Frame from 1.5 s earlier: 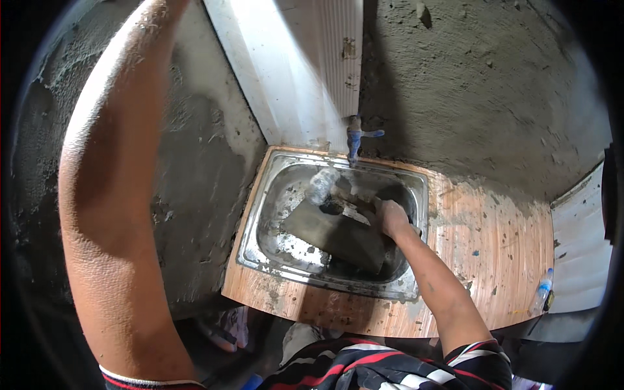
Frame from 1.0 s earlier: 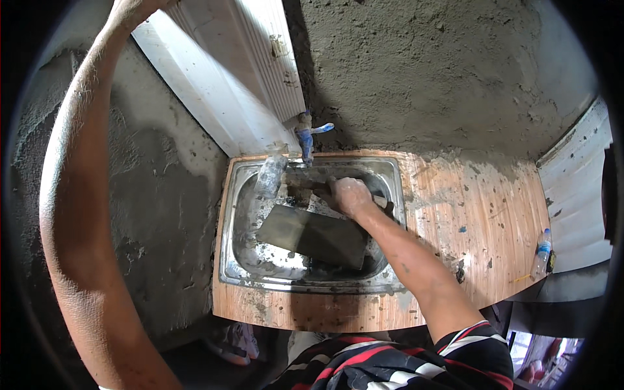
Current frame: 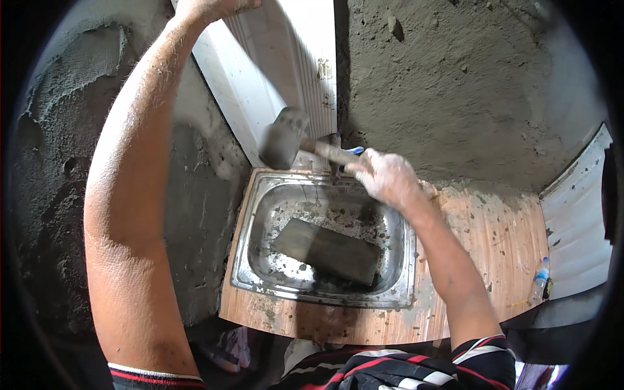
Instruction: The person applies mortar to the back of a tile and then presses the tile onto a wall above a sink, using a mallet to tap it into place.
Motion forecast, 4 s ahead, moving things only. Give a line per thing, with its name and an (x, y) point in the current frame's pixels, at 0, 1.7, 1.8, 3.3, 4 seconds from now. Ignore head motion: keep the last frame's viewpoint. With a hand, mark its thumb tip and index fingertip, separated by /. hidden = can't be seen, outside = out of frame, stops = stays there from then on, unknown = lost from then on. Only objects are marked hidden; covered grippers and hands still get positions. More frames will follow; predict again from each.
rubber mallet with wooden handle: (314, 147) (315, 99) (312, 95) (370, 119) (330, 206)
left hand: (249, 4)/outside (270, 96)/(234, 86) (285, 105)/(246, 94) (248, 85)/(217, 75) outside
right hand: (350, 168)/(367, 165) (354, 121)/(370, 122) (355, 117)/(370, 118) (417, 147)/(426, 141) (362, 213)/(364, 204)

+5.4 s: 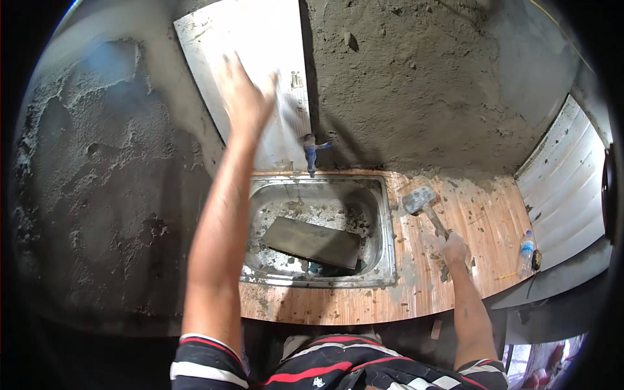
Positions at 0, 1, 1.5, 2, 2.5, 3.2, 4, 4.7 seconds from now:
left hand: (274, 72)/(230, 51) (275, 267)/(300, 266) (282, 274)/(260, 255) (282, 275)/(257, 256) (279, 273)/(256, 258) (287, 191)/(271, 188) (356, 187)/(341, 186) (268, 274)/(243, 261)
right hand: (440, 237)/(449, 238) (349, 261)/(356, 243) (452, 264)/(468, 255) (454, 268)/(466, 260) (453, 268)/(464, 260) (460, 272)/(471, 259) (463, 273)/(472, 262) (456, 269)/(466, 257)

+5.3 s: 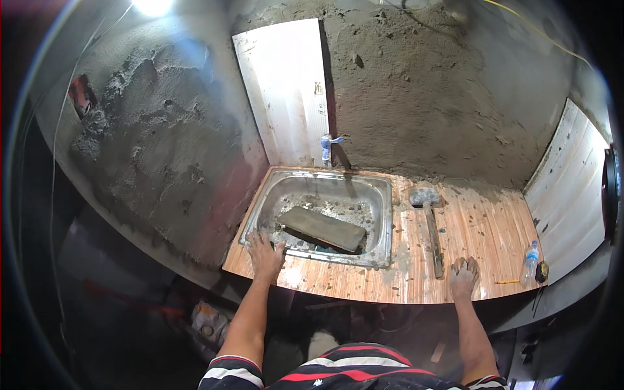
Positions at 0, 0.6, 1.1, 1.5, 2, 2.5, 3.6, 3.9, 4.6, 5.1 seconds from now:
right hand: (454, 268)/(464, 261) (455, 267)/(465, 258) (455, 266)/(465, 258) (455, 268)/(464, 260) (455, 267)/(465, 259) (455, 268)/(465, 260) (454, 268)/(464, 260) (455, 268)/(464, 258) (455, 267)/(464, 258) (438, 244)/(449, 236)

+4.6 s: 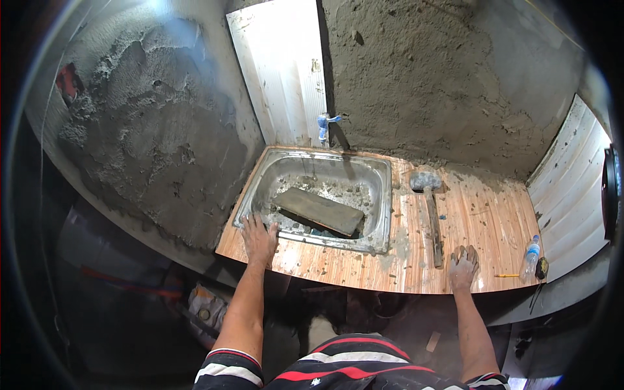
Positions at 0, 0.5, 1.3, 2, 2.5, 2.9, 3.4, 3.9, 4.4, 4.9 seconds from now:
rubber mallet with wooden handle: (431, 205) (431, 204) (433, 204) (432, 203) (425, 172) stops
large white ribbed wall tile: (281, 76) (281, 76) (281, 76) (281, 76) (287, 69) (290, 72) (294, 75) (290, 75) stops
right hand: (455, 256)/(464, 248) (438, 231)/(450, 224) (436, 207)/(447, 203) (440, 219)/(443, 211) (396, 156)/(397, 152) (333, 87)/(340, 86) (333, 82)/(338, 83) (323, 84)/(333, 87) stops

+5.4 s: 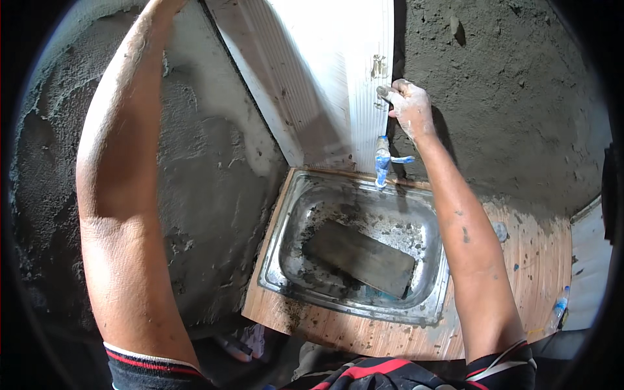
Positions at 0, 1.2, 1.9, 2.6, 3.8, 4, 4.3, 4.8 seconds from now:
large white ribbed wall tile: (319, 70) (315, 75) (304, 81) (296, 85) (279, 94) (271, 95) (260, 112) (262, 183)
left hand: outside outside outside outside (102, 81)/(92, 86) (72, 78)/(80, 83) (47, 115)/(57, 111) (64, 247)/(70, 237)
right hand: (379, 90)/(386, 94) (378, 88)/(385, 86) (374, 86)/(381, 92) (355, 92)/(373, 99) (350, 133)/(361, 130) (349, 133)/(357, 130) (346, 148)/(355, 140) (347, 186)/(357, 171)

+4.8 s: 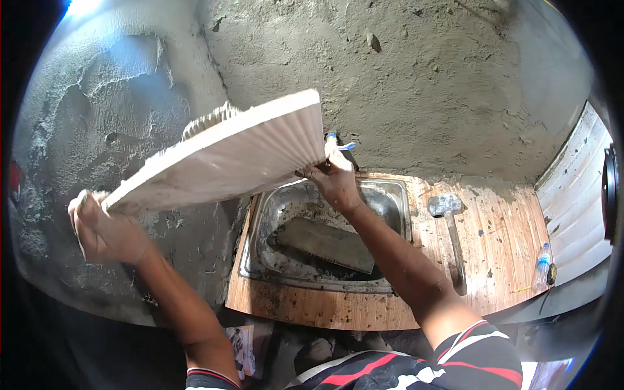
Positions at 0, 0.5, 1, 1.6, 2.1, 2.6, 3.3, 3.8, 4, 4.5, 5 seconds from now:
large white ribbed wall tile: (239, 161) (262, 248) (269, 268) (277, 286) (286, 284) (288, 279) (290, 278) (293, 273) (295, 273) (308, 262) (312, 261)
left hand: (85, 195)/(91, 189) (131, 305)/(139, 303) (151, 350)/(123, 341) (192, 361)/(159, 355) (229, 352)/(223, 342) (238, 346)/(240, 342) (240, 345)/(244, 341) (244, 345)/(249, 339) (243, 345)/(246, 338) (247, 329)/(250, 322) (246, 321)/(253, 316)
right hand: (302, 168)/(309, 157) (324, 204)/(325, 199) (332, 222)/(330, 219) (346, 240)/(335, 243) (340, 267)/(332, 263) (336, 274)/(329, 264) (340, 272)/(332, 263) (334, 229)/(330, 232) (342, 231)/(338, 234) (357, 225)/(355, 229) (363, 224)/(360, 228)

